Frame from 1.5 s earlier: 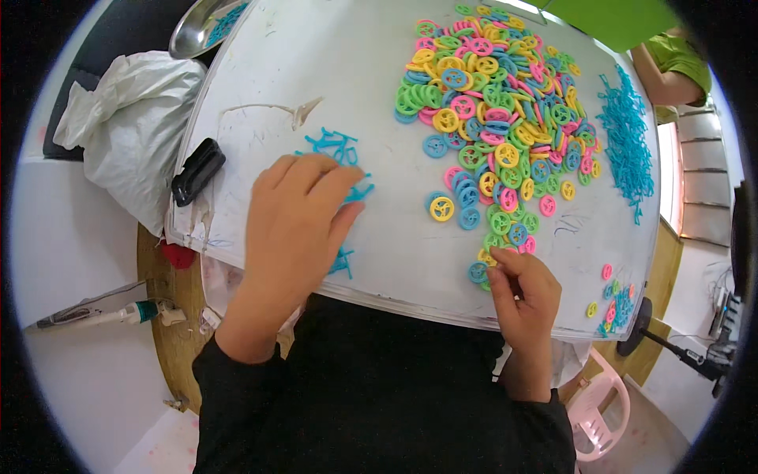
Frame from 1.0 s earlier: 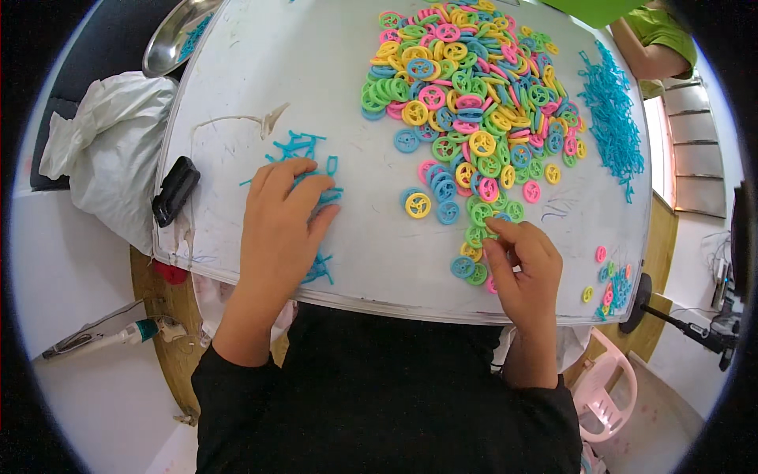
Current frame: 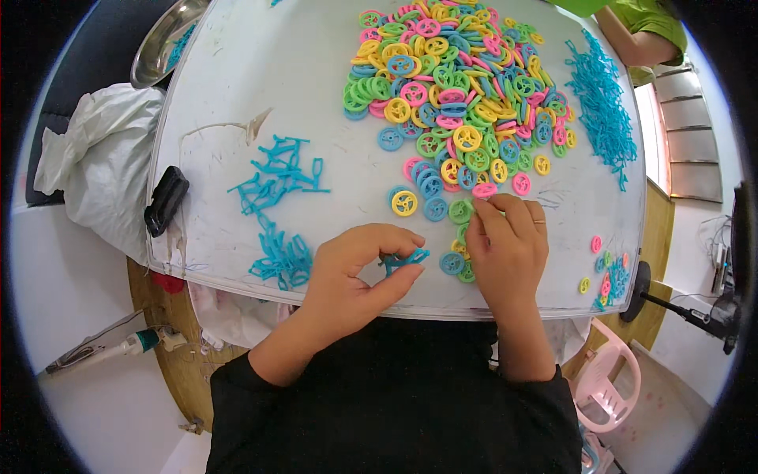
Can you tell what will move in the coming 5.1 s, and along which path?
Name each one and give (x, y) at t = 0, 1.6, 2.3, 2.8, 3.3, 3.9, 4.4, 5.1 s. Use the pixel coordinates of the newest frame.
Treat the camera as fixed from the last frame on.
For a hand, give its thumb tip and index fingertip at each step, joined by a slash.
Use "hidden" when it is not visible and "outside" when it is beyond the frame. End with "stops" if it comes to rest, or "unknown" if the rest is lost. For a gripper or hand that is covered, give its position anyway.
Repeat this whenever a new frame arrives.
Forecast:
teal plastic toy bicycle frame: (403, 260) (408, 268) (421, 272) (408, 279) (396, 269) (426, 282) (436, 275) (426, 286)
green toy wheel: hidden (436, 262) (439, 272) (424, 274) (421, 294) (446, 304) (436, 303) (422, 301)
green toy wheel: (467, 232) (467, 232) (467, 232) (467, 232) (458, 245) (445, 263) (447, 260) (438, 274)
left hand: (408, 272)/(408, 253) (420, 285)/(420, 247) (423, 291)/(419, 261) (386, 292)/(408, 275) (389, 261)/(393, 248) (417, 279)/(419, 265) (421, 281)/(422, 275) (417, 289)/(413, 275)
right hand: (480, 217)/(483, 199) (446, 276)/(436, 242) (446, 275)/(433, 254) (488, 249)/(490, 225) (476, 245)/(474, 226) (446, 265)/(443, 258) (446, 257)/(443, 255) (433, 293)/(436, 255)

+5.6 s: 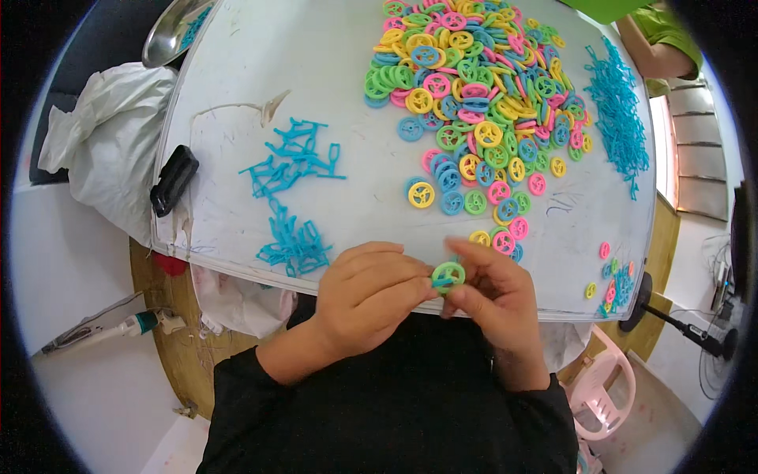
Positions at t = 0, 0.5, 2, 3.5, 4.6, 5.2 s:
teal plastic toy bicycle frame: hidden hidden (421, 286) (406, 240) (440, 255) (435, 261)
teal plastic toy bicycle frame: hidden hidden (427, 305) (425, 268) (442, 271) (437, 281)
blue toy wheel: hidden hidden (440, 282) (464, 260) (455, 243) (453, 255)
left hand: (424, 293)/(423, 283) (228, 297)/(222, 282) (411, 280)/(412, 264) (410, 248)/(413, 234) (426, 261)/(424, 249) (426, 269)/(422, 255)
right hand: (448, 296)/(445, 246) (461, 270)/(453, 239) (459, 283)/(461, 260) (469, 265)/(474, 246) (455, 244)/(456, 218) (447, 275)/(450, 232)

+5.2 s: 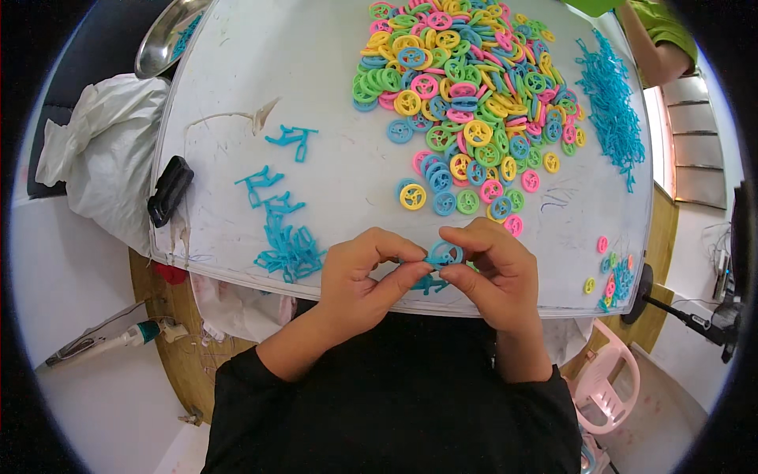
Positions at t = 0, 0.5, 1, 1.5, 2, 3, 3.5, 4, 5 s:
teal plastic toy bicycle frame: (426, 263) (432, 259) (396, 241) (382, 249) (384, 265) (403, 247) (419, 247) (425, 251) (412, 266)
teal plastic toy bicycle frame: (429, 283) (423, 278) (418, 272) (440, 284) (403, 271) (421, 278) stops
blue toy wheel: (445, 256) (443, 254) (417, 223) (400, 219) (387, 250) (386, 284) (405, 288) hidden hidden
blue toy wheel: (444, 204) (444, 204) (444, 204) (444, 204) (444, 204) (442, 217) (445, 247) (445, 251) (439, 266)
left hand: (418, 271)/(413, 258) (419, 261)/(416, 250) (396, 242)/(390, 226) (380, 233)/(372, 219) (386, 254)/(371, 239) (399, 261)/(402, 242) (413, 263)/(417, 243) (420, 268)/(420, 249) (420, 282)/(414, 250)
right hand: (440, 277)/(440, 233) (448, 276)/(441, 227) (428, 282)/(428, 247) (449, 283)/(446, 260) (411, 305)/(406, 297) (446, 226)/(452, 201) (445, 244)/(446, 239) (446, 251)/(443, 237) (443, 283)/(431, 247)

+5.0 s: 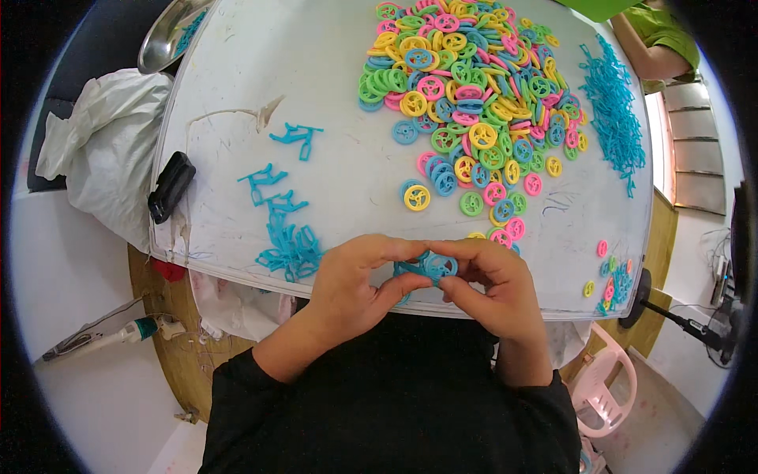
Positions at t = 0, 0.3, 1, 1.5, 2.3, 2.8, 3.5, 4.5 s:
teal plastic toy bicycle frame: (415, 267) (416, 267) (168, 295) hidden hidden hidden hidden hidden
teal plastic toy bicycle frame: (426, 279) (426, 279) (426, 279) (430, 285) (432, 258) (436, 263) (448, 267) (430, 270)
blue toy wheel: (442, 267) (442, 267) (163, 278) hidden hidden hidden hidden hidden
pink toy wheel: (501, 239) (501, 239) (501, 239) (501, 239) (501, 239) (499, 280) (456, 267) (445, 270)
left hand: (422, 283)/(417, 251) (423, 280)/(419, 253) (164, 285)/(155, 278) (163, 280)/(159, 277) (406, 273)/(414, 259) (415, 271)/(422, 255) (425, 280)/(435, 264) (421, 282)/(421, 243)
right hand: (445, 284)/(434, 247) (447, 277)/(434, 243) (442, 290)/(450, 268) (446, 300)/(449, 289) (532, 257)/(542, 237) (493, 274)/(506, 261) (454, 262)/(452, 260) (449, 281)/(439, 254)

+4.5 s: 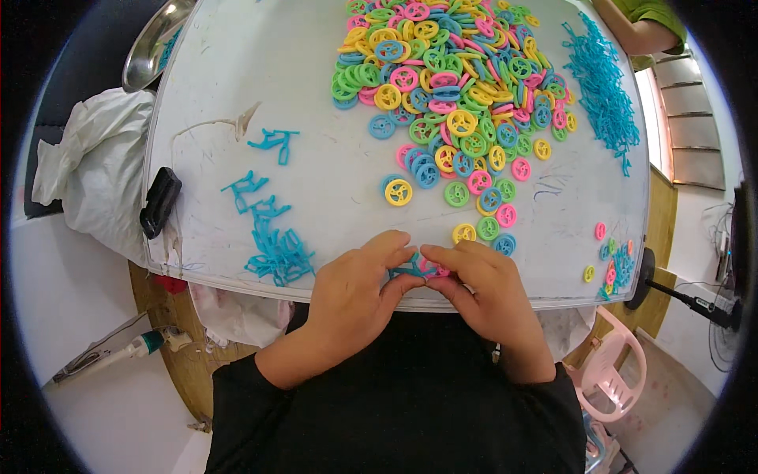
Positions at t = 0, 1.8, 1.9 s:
teal plastic toy bicycle frame: (409, 268) (409, 307) (408, 306)
pink toy wheel: (434, 265) (419, 334) (418, 333)
right hand: (440, 276)/(427, 249) (445, 303)/(439, 296) (444, 301)/(438, 295)

